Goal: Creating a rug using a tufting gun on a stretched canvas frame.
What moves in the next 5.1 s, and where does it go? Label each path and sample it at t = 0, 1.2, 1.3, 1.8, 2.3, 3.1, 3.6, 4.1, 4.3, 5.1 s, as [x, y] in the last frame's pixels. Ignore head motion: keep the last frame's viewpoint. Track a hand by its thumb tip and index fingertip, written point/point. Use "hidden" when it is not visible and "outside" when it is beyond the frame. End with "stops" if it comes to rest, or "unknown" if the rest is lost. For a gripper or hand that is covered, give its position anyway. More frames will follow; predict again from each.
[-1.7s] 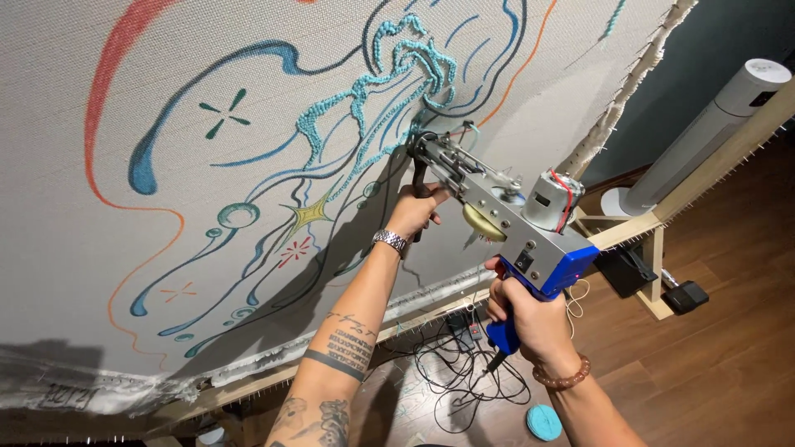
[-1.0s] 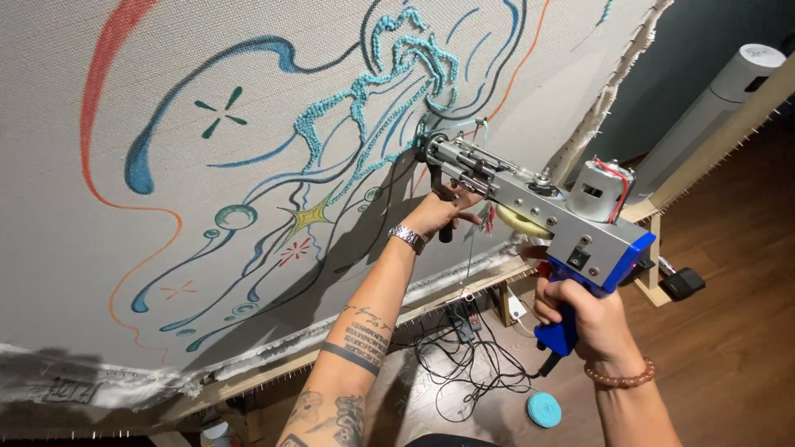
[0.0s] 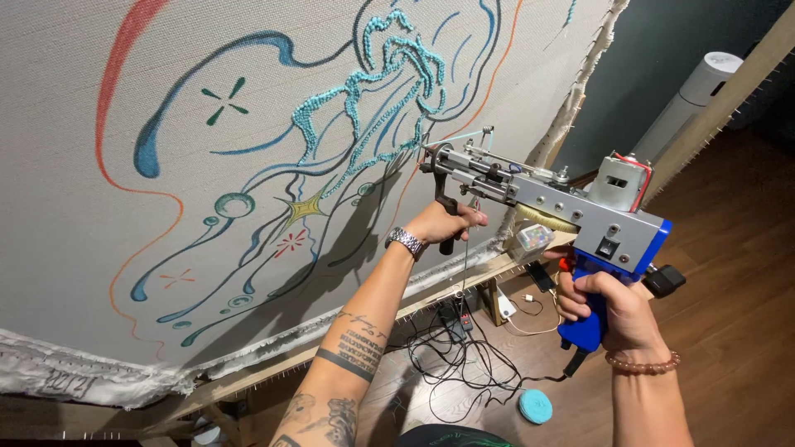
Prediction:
blue and silver tufting gun: [578, 217] [594, 229] [594, 230] [571, 216] [560, 207] [508, 224] stops
left hand: [475, 221]/[480, 228] [481, 228]/[490, 232] [481, 228]/[488, 235] [482, 216]/[483, 219] [481, 213]/[474, 207] [445, 192]/[442, 199] [449, 181]/[434, 199] [448, 182]/[439, 196] [448, 178]/[440, 195] [447, 179]/[442, 188]
right hand: [583, 283]/[551, 258] [600, 297]/[574, 274] [598, 295]/[563, 268] [575, 284]/[544, 254] [560, 278]/[536, 247] [487, 270]/[472, 248] [488, 269]/[474, 247] [488, 267]/[475, 247] [489, 265]/[476, 247] [508, 274]/[508, 256]

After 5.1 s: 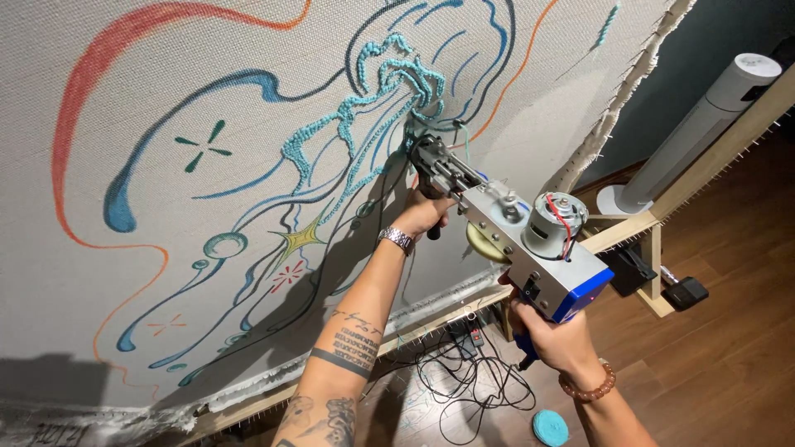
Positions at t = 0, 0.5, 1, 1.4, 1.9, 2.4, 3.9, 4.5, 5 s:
blue and silver tufting gun: [522, 248] [538, 246] [572, 248] [639, 269] [659, 279] [643, 270] [592, 272] [603, 276] [622, 280]
left hand: [453, 200]/[448, 209] [465, 194]/[465, 200] [462, 218]/[473, 213] [511, 230]/[522, 234] [404, 182]/[429, 184] [420, 188]/[428, 193] [486, 248]/[485, 245] [488, 246]/[494, 248] [497, 250]/[509, 248]
right hand: [521, 309]/[520, 289] [526, 305]/[517, 280] [567, 317]/[555, 291] [639, 353]/[630, 321] [656, 364]/[647, 328] [645, 354]/[638, 317] [606, 357]/[590, 313] [607, 352]/[571, 312] [630, 360]/[598, 328]

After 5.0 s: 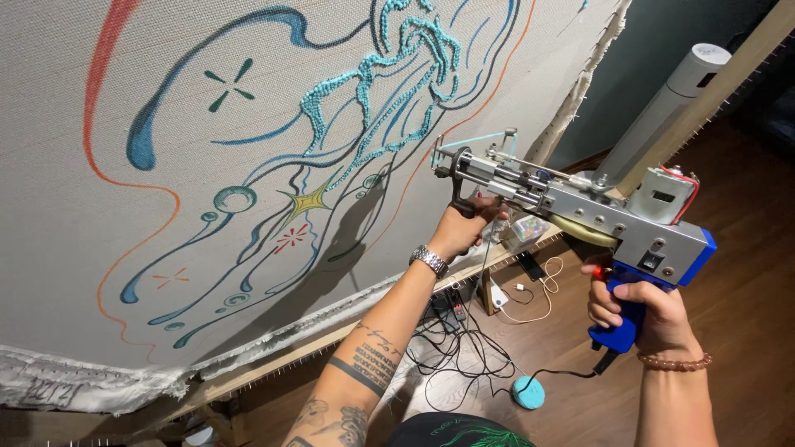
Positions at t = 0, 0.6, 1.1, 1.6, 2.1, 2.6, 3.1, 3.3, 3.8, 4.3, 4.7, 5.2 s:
blue and silver tufting gun: [614, 226] [621, 227] [614, 224] [614, 222] [608, 222] [614, 219] [613, 221] [614, 221] [617, 224] [602, 211] [595, 206] [583, 198]
left hand: [496, 208]/[506, 207] [504, 214]/[509, 220] [492, 211]/[502, 212] [500, 216]/[504, 220] [494, 210]/[502, 212] [489, 213]/[497, 224] [496, 210]/[503, 218] [491, 215]/[505, 208] [495, 218]/[505, 222] [491, 208]/[494, 207] [484, 208]/[491, 208] [486, 199]/[487, 200]
right hand: [622, 293]/[593, 268] [630, 292]/[591, 265] [624, 293]/[607, 253] [626, 289]/[586, 263] [618, 291]/[588, 262] [625, 283]/[592, 267] [625, 285]/[594, 268] [624, 279]/[593, 261] [613, 278]/[592, 265] [592, 266]/[575, 253] [585, 262]/[569, 249] [574, 254]/[557, 242]

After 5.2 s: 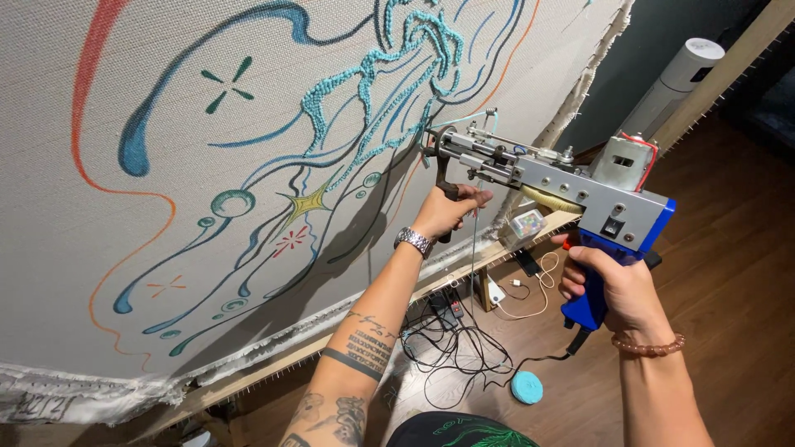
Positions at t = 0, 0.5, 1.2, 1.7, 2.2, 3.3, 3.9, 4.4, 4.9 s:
blue and silver tufting gun: [584, 196] [497, 220] [518, 215] [517, 217] [517, 213] [521, 213] [526, 211] [556, 217] [640, 228]
left hand: [486, 198]/[487, 199] [452, 186]/[449, 182] [443, 181]/[434, 183] [448, 173]/[442, 183] [445, 173]/[441, 177] [446, 167]/[443, 174] [446, 162]/[443, 167] [466, 181]/[458, 162] [524, 187]/[527, 191]
right hand: [576, 252]/[559, 240] [505, 260]/[507, 263] [489, 257]/[483, 245] [495, 258]/[486, 244] [504, 258]/[502, 259] [507, 256]/[499, 242] [513, 258]/[512, 249] [543, 267]/[544, 254] [632, 285]/[620, 264]

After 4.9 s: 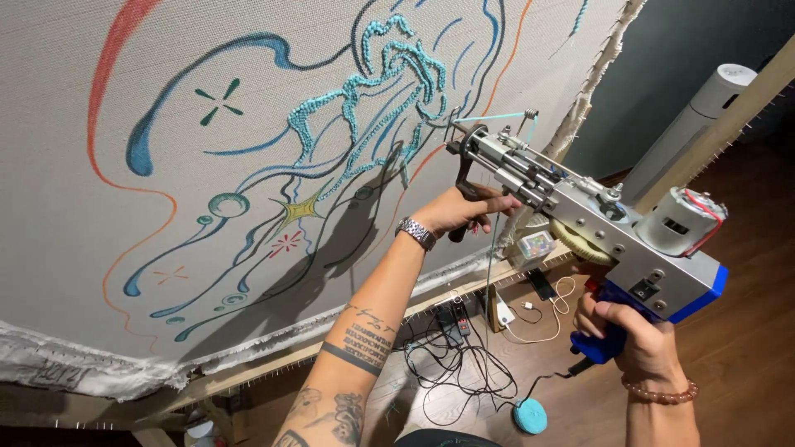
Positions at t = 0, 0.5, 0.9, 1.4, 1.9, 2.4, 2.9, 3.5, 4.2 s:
blue and silver tufting gun: [617, 251] [641, 254] [644, 252] [637, 251] [638, 255] [643, 260] [638, 265] [634, 267] [625, 265]
left hand: [506, 204]/[512, 207] [402, 156]/[420, 164] [425, 173]/[426, 177] [417, 147]/[408, 139] [424, 121]/[416, 127] [412, 142]/[408, 108] [417, 152]/[413, 122] [418, 146]/[415, 145] [425, 154]/[408, 150]
right hand: [605, 308]/[595, 286] [625, 315]/[606, 279] [630, 314]/[625, 292] [626, 314]/[624, 288] [628, 320]/[627, 293] [634, 325]/[628, 301] [629, 328]/[626, 309] [628, 330]/[623, 312] [621, 331]/[609, 309]

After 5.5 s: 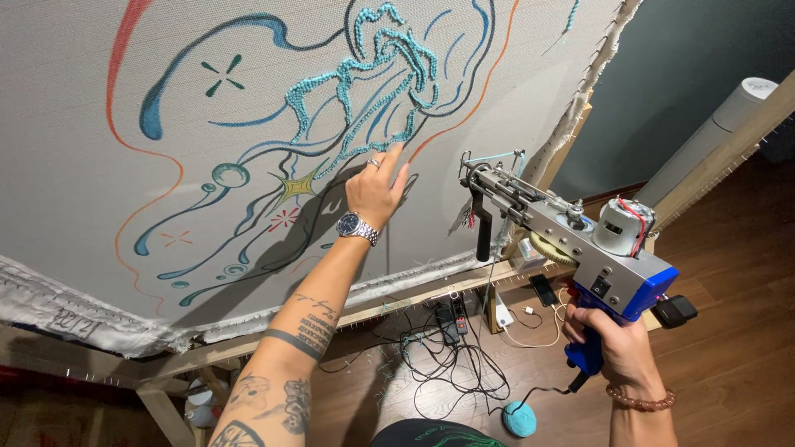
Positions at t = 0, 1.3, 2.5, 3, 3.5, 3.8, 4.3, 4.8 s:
blue and silver tufting gun: [588, 250] [562, 236] [558, 214] [549, 207] [519, 196] [492, 200] [483, 193] [489, 192]
left hand: [402, 165]/[396, 141] [461, 221]/[462, 213] [459, 189]/[462, 188] [452, 182]/[454, 186] [449, 171]/[444, 167] [438, 163]/[436, 158] [413, 149]/[415, 161] [416, 146]/[416, 164]
right hand: [577, 313]/[569, 290] [570, 303]/[564, 256] [547, 272]/[542, 242] [535, 264]/[532, 240] [496, 244]/[497, 240] [460, 238]/[456, 227] [443, 237]/[436, 216] [448, 234]/[439, 211]

